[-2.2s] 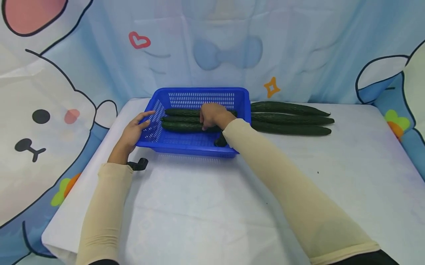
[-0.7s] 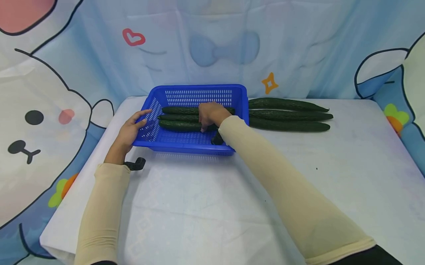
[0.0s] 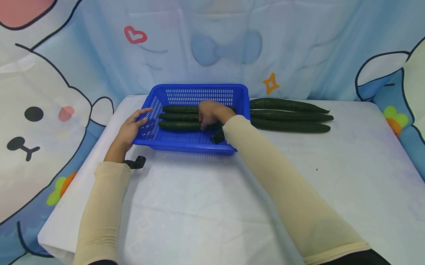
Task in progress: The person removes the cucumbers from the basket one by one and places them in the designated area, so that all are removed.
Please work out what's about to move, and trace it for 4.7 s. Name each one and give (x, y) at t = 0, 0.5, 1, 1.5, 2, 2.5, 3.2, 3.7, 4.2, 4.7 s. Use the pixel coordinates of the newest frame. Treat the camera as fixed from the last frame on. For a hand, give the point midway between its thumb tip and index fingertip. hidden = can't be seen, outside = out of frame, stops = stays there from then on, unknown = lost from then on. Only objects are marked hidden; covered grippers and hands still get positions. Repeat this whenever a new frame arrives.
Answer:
dark green cucumber: (196, 126) (196, 122) (194, 118) (192, 115) (194, 111) (202, 114) (251, 127) (290, 136) (316, 136) (293, 135)
right hand: (213, 126) (212, 124) (206, 118) (203, 116) (206, 111) (227, 113) (269, 122) (306, 134) (329, 134) (305, 134)

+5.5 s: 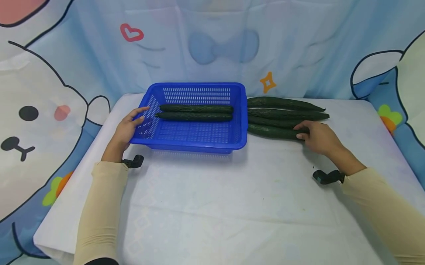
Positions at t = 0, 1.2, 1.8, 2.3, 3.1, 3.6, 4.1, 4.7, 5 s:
right hand: (305, 132) (282, 126) (231, 123) (224, 119) (225, 124) (224, 124) (224, 126) (224, 128) (222, 123)

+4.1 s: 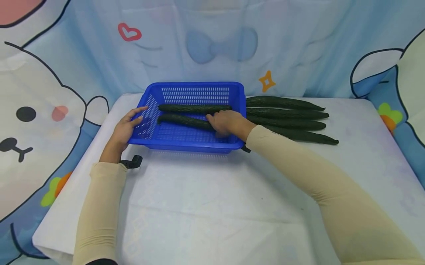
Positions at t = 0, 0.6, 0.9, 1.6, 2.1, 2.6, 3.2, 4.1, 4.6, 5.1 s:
dark green cucumber: (195, 123) (195, 124) (195, 124) (197, 117) (198, 116) (200, 113) (200, 107) (242, 112) (284, 128) (300, 136)
right hand: (223, 125) (223, 128) (221, 123) (215, 120) (218, 116) (221, 109) (224, 101) (276, 111) (323, 132) (339, 140)

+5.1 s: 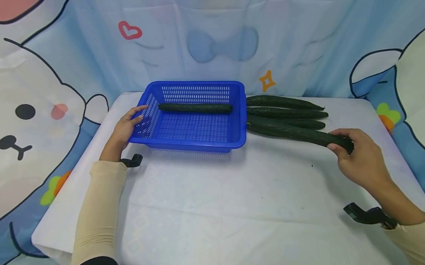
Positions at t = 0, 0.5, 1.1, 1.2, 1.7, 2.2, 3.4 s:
dark green cucumber: (300, 135) (289, 141) (282, 141) (282, 141) (282, 141) (287, 143) (287, 143)
right hand: (339, 139) (324, 144) (313, 143) (312, 143) (313, 144) (303, 123) (214, 105)

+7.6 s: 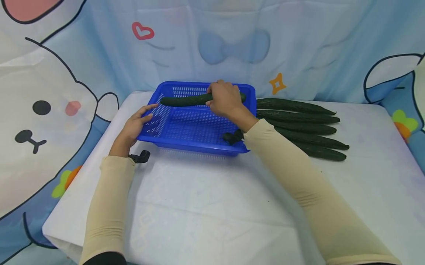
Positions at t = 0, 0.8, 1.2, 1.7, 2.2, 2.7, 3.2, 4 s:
dark green cucumber: (203, 99) (240, 121) (273, 149) (304, 166) (290, 161) (287, 156) stops
right hand: (219, 99) (272, 126) (309, 153) (341, 172) (324, 165) (317, 159) stops

